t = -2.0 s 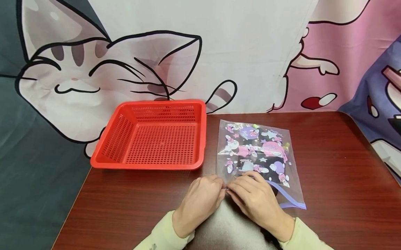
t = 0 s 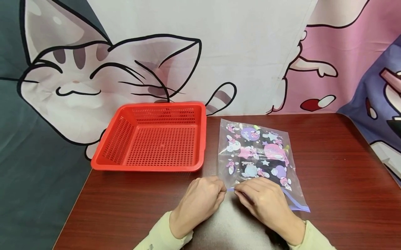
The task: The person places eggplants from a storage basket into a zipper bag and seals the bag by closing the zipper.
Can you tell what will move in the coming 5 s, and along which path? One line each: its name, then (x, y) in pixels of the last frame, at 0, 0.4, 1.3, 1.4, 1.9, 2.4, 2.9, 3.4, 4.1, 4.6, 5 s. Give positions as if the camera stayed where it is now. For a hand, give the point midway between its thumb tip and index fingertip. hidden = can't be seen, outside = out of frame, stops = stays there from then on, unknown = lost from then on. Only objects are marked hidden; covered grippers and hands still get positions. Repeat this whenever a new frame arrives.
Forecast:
right hand: (235, 192) (238, 191) (241, 189) (242, 189) (245, 190) (247, 190) (249, 190) (251, 191) (255, 190) (257, 191) (259, 190)

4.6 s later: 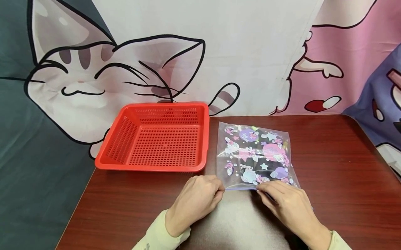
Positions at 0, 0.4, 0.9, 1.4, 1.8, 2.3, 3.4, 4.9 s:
right hand: (258, 192) (260, 192) (263, 191) (266, 191) (268, 189) (271, 190) (278, 191) (285, 188)

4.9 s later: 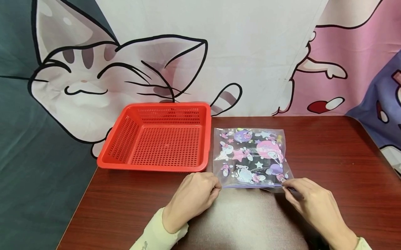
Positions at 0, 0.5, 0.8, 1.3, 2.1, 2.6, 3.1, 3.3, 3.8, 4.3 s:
right hand: (286, 189) (287, 188) (289, 189) (290, 189) (294, 188) (297, 189) (300, 189) (301, 189) (303, 189) (298, 197)

